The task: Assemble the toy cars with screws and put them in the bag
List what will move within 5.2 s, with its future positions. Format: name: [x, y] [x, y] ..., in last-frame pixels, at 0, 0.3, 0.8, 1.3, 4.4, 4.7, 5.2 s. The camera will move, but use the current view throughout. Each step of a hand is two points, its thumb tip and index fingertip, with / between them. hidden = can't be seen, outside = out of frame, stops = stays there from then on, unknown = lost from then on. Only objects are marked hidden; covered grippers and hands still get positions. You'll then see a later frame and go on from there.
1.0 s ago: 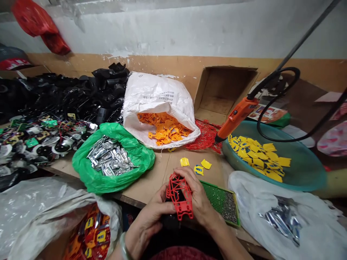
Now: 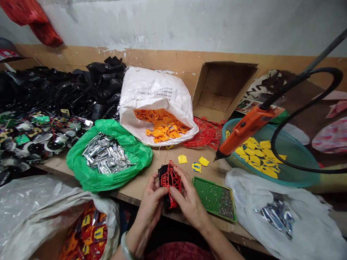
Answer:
red toy car roll cage: [172, 184] [179, 178] [168, 176] [163, 181] [164, 191] [163, 186] [162, 185]
black toy car chassis: [166, 188] [169, 185] [163, 182] [161, 182] [166, 193] [163, 189] [160, 185]
left hand: [173, 185]/[163, 172] [169, 182]/[164, 175] [166, 186]/[163, 174] [163, 176]/[161, 169] [177, 194]/[165, 182] [171, 185]/[162, 173] [165, 175]/[164, 176]
right hand: [171, 185]/[172, 167] [180, 179]/[179, 163] [171, 187]/[170, 166] [165, 192]/[167, 170] [152, 202]/[152, 185] [168, 196]/[168, 176] [161, 206]/[166, 175]

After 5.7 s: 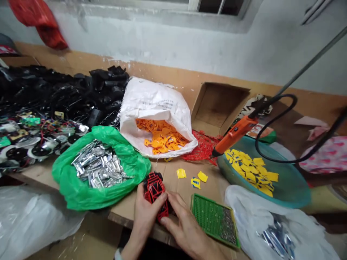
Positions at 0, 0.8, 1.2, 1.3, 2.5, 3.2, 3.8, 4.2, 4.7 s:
red toy car roll cage: [156, 194] [157, 197] [160, 204] [161, 206] outside [165, 227] [162, 235] [177, 226] [180, 220]
black toy car chassis: [155, 195] [157, 198] [160, 206] [160, 208] [180, 255] [179, 230] [174, 247] [164, 222] [171, 218]
orange toy car hood: hidden [169, 142] [163, 174] [164, 176] [180, 213] [183, 198] [175, 206] [165, 191] [173, 186]
left hand: [165, 191]/[154, 181] [166, 193]/[155, 183] [168, 197]/[159, 186] [169, 197]/[160, 187] unknown
right hand: [165, 215]/[162, 190] [161, 142]/[163, 140] [170, 171]/[171, 166] [171, 175]/[172, 169] [180, 214]/[173, 201] [179, 204]/[178, 204] [173, 212]/[172, 213] [200, 205]/[195, 210] [235, 196]/[234, 203]

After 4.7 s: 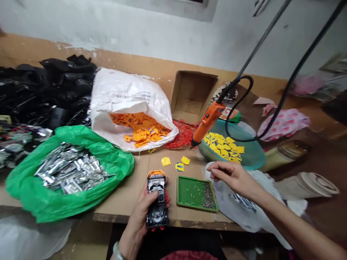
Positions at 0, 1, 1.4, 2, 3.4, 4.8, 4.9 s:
red toy car roll cage: [165, 202] [160, 206] [162, 217] [162, 221] [163, 211] [161, 214] [160, 214]
black toy car chassis: [157, 202] [161, 202] [162, 222] [162, 227] [163, 215] [161, 219] [160, 219]
orange toy car hood: [156, 174] [160, 180] [160, 185] [156, 188] [159, 183] [157, 185] [156, 184]
orange electric screwdriver: [208, 123] [208, 123] [208, 123] [208, 123] [208, 123] [240, 146] [245, 154]
left hand: [160, 189]/[163, 178] [161, 196]/[156, 173] [154, 191]/[152, 178] [158, 190]/[157, 184] [163, 186]/[159, 181] stops
right hand: [208, 169]/[209, 175] [157, 187]/[157, 182] [165, 184]/[164, 184] [160, 187]/[153, 185] [204, 181]/[200, 180] [214, 155]/[218, 143] [215, 156]/[217, 149]

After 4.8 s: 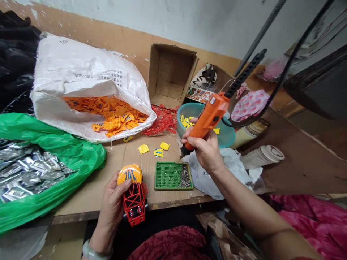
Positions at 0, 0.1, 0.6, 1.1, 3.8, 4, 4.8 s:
red toy car roll cage: [134, 203] [134, 204] [134, 204] [134, 204] hidden [131, 214] [147, 212]
black toy car chassis: [134, 208] [134, 209] [134, 209] [134, 209] hidden [131, 218] [147, 218]
orange toy car hood: [130, 175] [129, 174] [130, 174] [130, 175] hidden [125, 182] [142, 179]
orange electric screwdriver: [206, 121] [210, 130] [199, 137] [195, 137] hidden hidden [203, 140]
right hand: [187, 137]/[191, 124] [187, 138]/[190, 131] [179, 142]/[182, 139] [177, 143]/[180, 139] unknown

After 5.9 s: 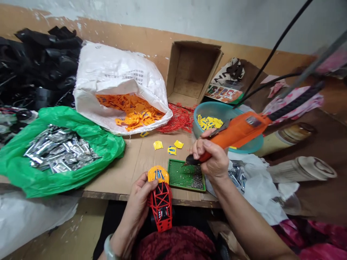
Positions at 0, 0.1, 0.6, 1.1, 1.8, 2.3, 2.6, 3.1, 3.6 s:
red toy car roll cage: [162, 205] [161, 205] [160, 207] [159, 208] [157, 209] [161, 209] [162, 212] [162, 212] [165, 210]
orange electric screwdriver: [230, 136] [233, 132] [213, 135] [212, 137] [211, 141] [225, 140] [220, 143] [219, 143] [234, 134]
right hand: [202, 141]/[204, 136] [203, 140]/[203, 136] [184, 146]/[184, 139] [180, 150]/[181, 143] [174, 159]/[177, 152] [197, 147]/[198, 141] [197, 146]/[199, 143] [197, 146]/[198, 143] [203, 140]/[206, 135]

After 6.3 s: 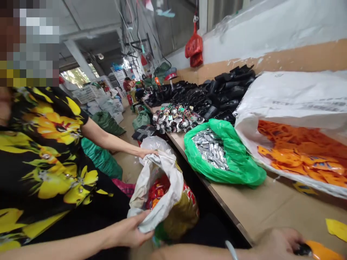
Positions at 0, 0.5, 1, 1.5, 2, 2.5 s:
red toy car roll cage: hidden hidden outside outside outside [313, 259]
orange toy car hood: [323, 251] [325, 253] [328, 254] [308, 225] [310, 224] [300, 217]

